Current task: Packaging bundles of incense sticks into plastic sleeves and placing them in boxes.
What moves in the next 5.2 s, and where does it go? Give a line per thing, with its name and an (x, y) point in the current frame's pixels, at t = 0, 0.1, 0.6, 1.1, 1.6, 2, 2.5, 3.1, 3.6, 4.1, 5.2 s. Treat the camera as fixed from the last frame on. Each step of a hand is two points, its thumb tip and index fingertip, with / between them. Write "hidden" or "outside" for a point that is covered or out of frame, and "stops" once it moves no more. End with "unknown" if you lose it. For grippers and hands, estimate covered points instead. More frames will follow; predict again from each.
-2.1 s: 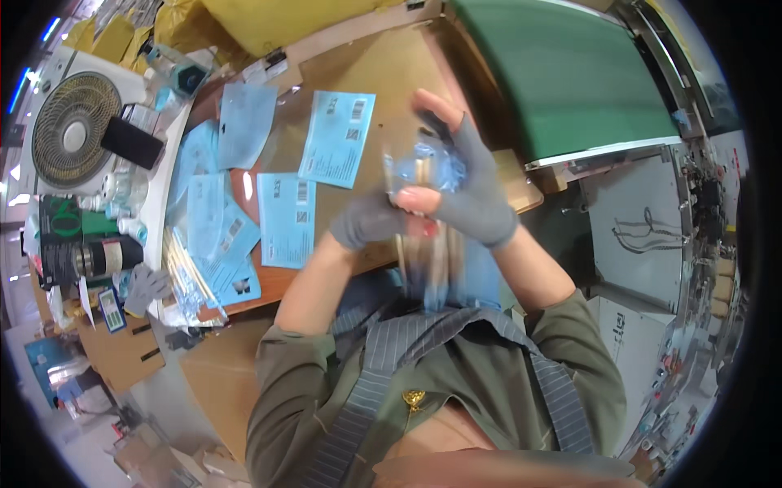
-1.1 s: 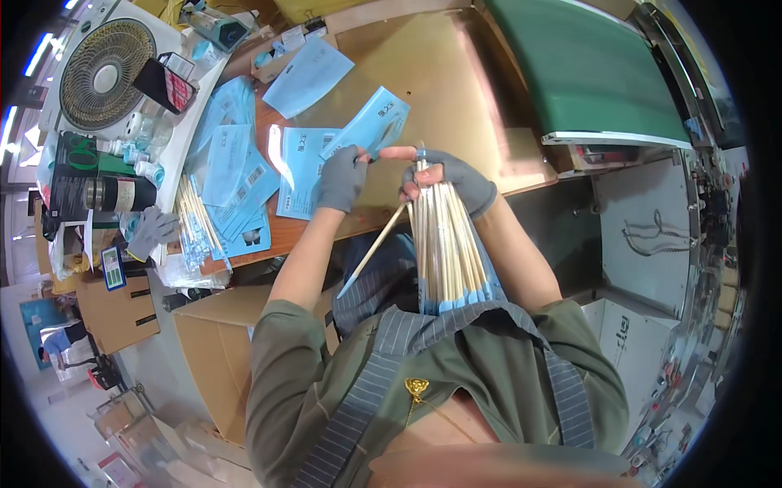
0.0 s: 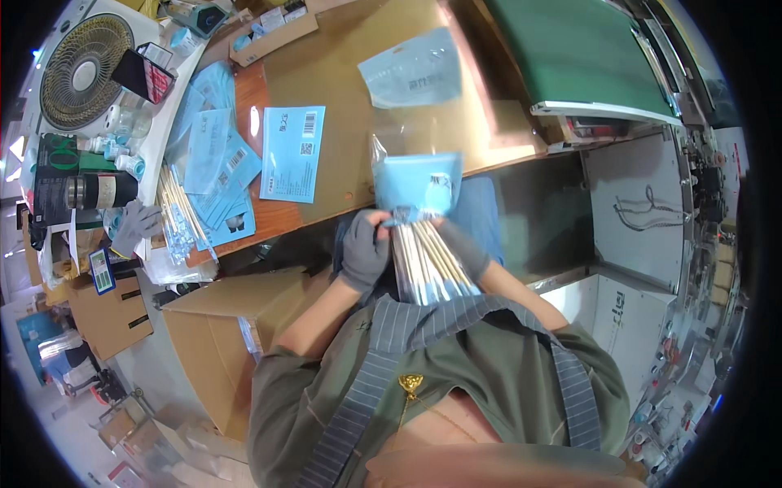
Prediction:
bundle of wrapped sticks: (425, 246) (419, 234) (407, 189) (395, 178) (384, 114) (390, 102) (397, 94) (301, 208) (206, 381) hidden hidden
blue and clear plastic bag: (414, 128) (404, 115) (376, 130) (389, 190) (385, 97) (390, 84) (401, 73) (309, 191) (212, 388) hidden hidden
blue and clear plastic bag: (254, 151) (254, 151) (254, 151) (254, 151) (254, 151) (254, 151) (254, 151) (254, 151) (254, 151) (254, 151) (326, 152)
left hand: (385, 220)/(383, 210) (383, 204)/(381, 196) (387, 193)/(386, 182) (404, 246)/(406, 236) (326, 61)/(307, 59) (317, 46)/(301, 53) (318, 36)/(311, 47) (284, 181)/(339, 148) (215, 414)/(209, 392) (200, 325)/(204, 321) (352, 158)/(346, 168)
right hand: (423, 210)/(399, 214) (420, 194)/(399, 196) (425, 170)/(445, 169) (423, 242)/(432, 220) (432, 74)/(449, 56) (446, 37)/(480, 53) (482, 28)/(480, 39) (271, 197)/(270, 190) (237, 338)/(198, 322) (328, 247)/(310, 227) (366, 140)/(371, 143)

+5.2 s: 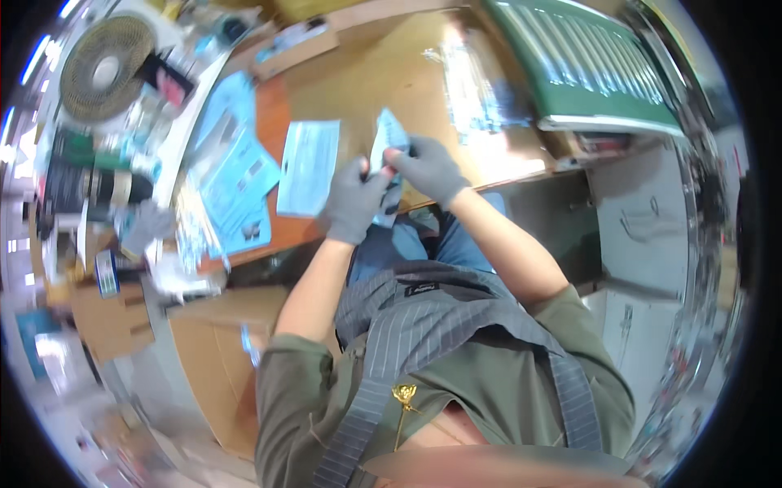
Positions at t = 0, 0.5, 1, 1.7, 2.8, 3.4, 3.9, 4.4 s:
blue and clear plastic bag: (345, 168) (339, 164) (377, 90) (326, 91) (375, 90) (287, 122) stops
bundle of wrapped sticks: (472, 88) (472, 88) (472, 88) (472, 88) (474, 87) (439, 95) (448, 91) (448, 91)
left hand: (372, 172)/(366, 182) (393, 170)/(388, 164) (393, 171)/(380, 170) (347, 163)/(339, 154) (355, 110)/(373, 110) (284, 171)/(272, 166) (416, 103)/(393, 93) (406, 95)/(378, 87)
right hand: (386, 155)/(390, 159) (396, 186)/(397, 180) (375, 148)/(367, 153) (343, 145)/(344, 135) (464, 60)/(481, 49) (449, 82)/(474, 74) (458, 173)/(490, 139) (450, 177)/(488, 137)

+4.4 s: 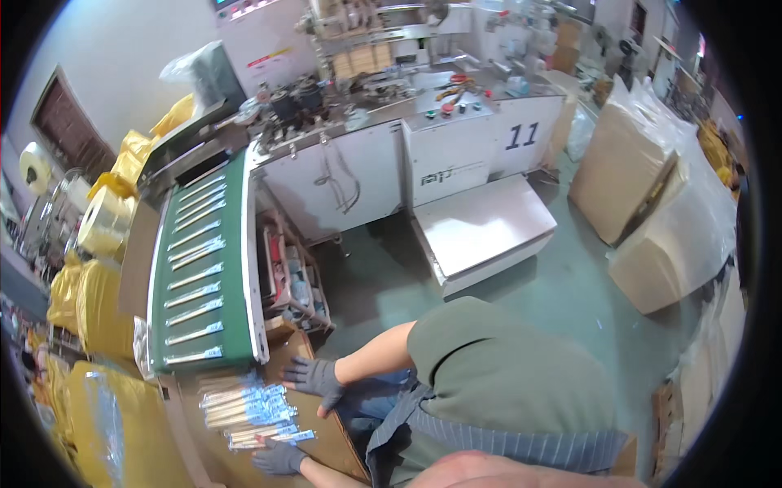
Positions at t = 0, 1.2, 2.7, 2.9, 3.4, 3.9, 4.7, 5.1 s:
bundle of wrapped sticks: (248, 412) (248, 412) (238, 450) (244, 454) (371, 440) (385, 441) outside outside
left hand: (258, 437)/(253, 455) (266, 434)/(258, 451) (243, 451)/(222, 451) (264, 458)/(227, 456) (344, 458)/(317, 456) (331, 483)/(324, 486) outside outside
right hand: (325, 417)/(284, 380) (270, 378)/(237, 355) (234, 455)/(221, 450) (251, 466)/(214, 453) (324, 464)/(324, 469) (326, 470)/(323, 479) outside outside

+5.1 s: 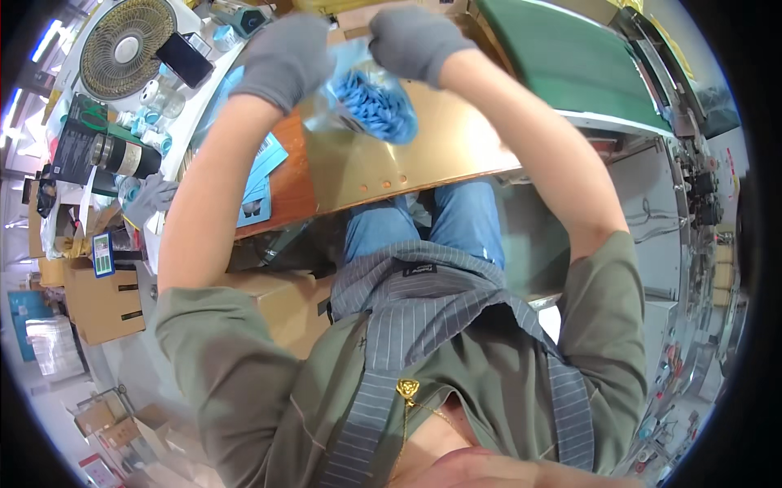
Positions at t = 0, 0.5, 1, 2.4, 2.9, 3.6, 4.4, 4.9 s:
blue and clear plastic bag: (362, 93) (320, 114) (315, 180) hidden hidden hidden hidden hidden
bundle of wrapped sticks: (370, 104) (331, 130) (332, 188) hidden hidden hidden hidden hidden
wrapped pair of sticks: hidden hidden hidden hidden (596, 60) (558, 50) (434, 59) (422, 63)
left hand: (325, 49)/(316, 46) (307, 41)/(289, 56) (257, 188)/(324, 196) (247, 166)/(241, 161) (220, 147)/(216, 159) (355, 149)/(355, 148) (426, 61)/(432, 72) (407, 51)/(410, 64)
right hand: (360, 47)/(385, 45) (314, 83)/(335, 55) (258, 109)/(240, 107) (430, 171)/(440, 145) (425, 169)/(437, 143) (565, 70)/(567, 73) (459, 125)/(442, 119) (448, 132)/(432, 125)

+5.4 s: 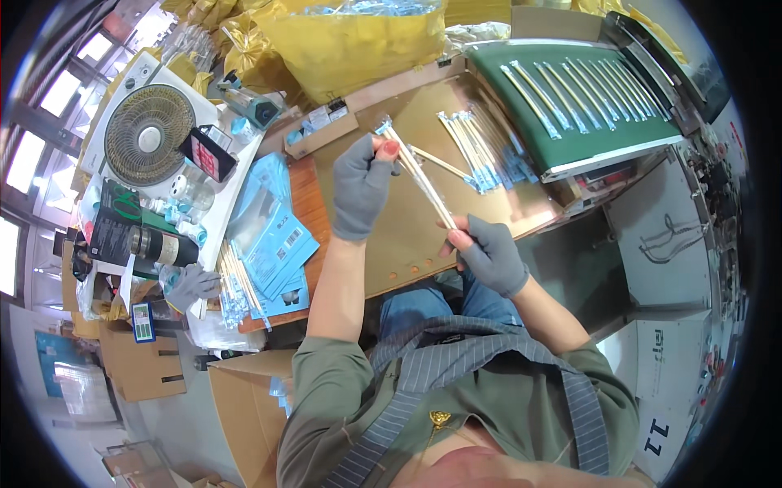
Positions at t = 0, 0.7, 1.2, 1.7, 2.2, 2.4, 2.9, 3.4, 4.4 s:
blue and clear plastic bag: (266, 224) (266, 224) (266, 224) (266, 224) (266, 224) (266, 224) (266, 224) (269, 221) (369, 211)
left hand: (392, 143)/(396, 156) (401, 153)/(415, 159) (400, 129)/(410, 133) (305, 245)/(297, 237) (275, 264)/(271, 257) (273, 265)/(271, 259) (259, 246)/(259, 251) (268, 239)/(264, 245) (412, 226)/(407, 224)
right hand: (456, 234)/(443, 228) (453, 239)/(437, 232) (452, 223)/(441, 225) (485, 220)/(486, 210) (475, 224)/(476, 213) (478, 225)/(480, 214) (473, 230)/(476, 220) (476, 234)/(478, 222) (420, 233)/(419, 226)

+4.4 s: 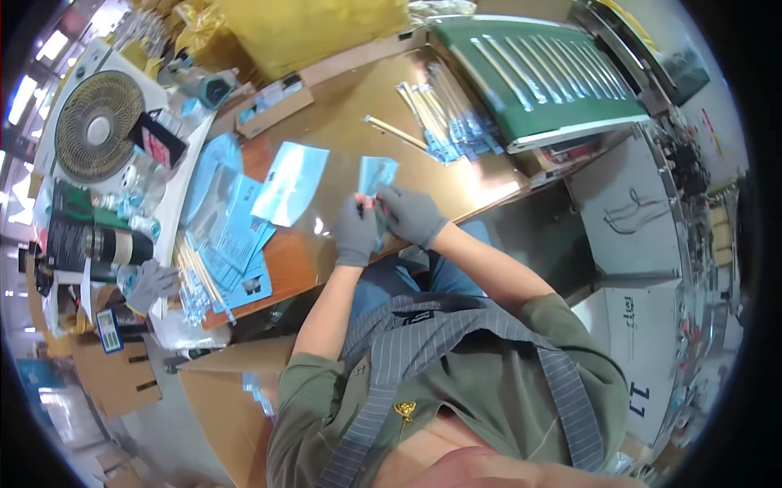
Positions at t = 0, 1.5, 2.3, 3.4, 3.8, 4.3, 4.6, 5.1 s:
blue and clear plastic bag: (328, 189) (304, 123) (286, 153) (286, 153) (286, 153) (286, 153) (288, 167) (299, 176)
bundle of wrapped sticks: (446, 118) (446, 118) (446, 118) (398, 119) (403, 127) (442, 252) (442, 256) (437, 269)
left hand: (372, 202)/(367, 200) (326, 226)/(328, 213) (413, 151)/(390, 145) (401, 108)/(393, 103) (422, 163)/(410, 125) (376, 181)/(360, 170) (338, 193)/(328, 189) (342, 242)/(333, 222)
right hand: (382, 209)/(381, 202) (327, 202)/(329, 181) (519, 59)/(531, 66) (399, 100)/(394, 97) (395, 148)/(399, 93) (440, 194)/(435, 198) (438, 200)/(433, 204) (426, 211)/(421, 215)

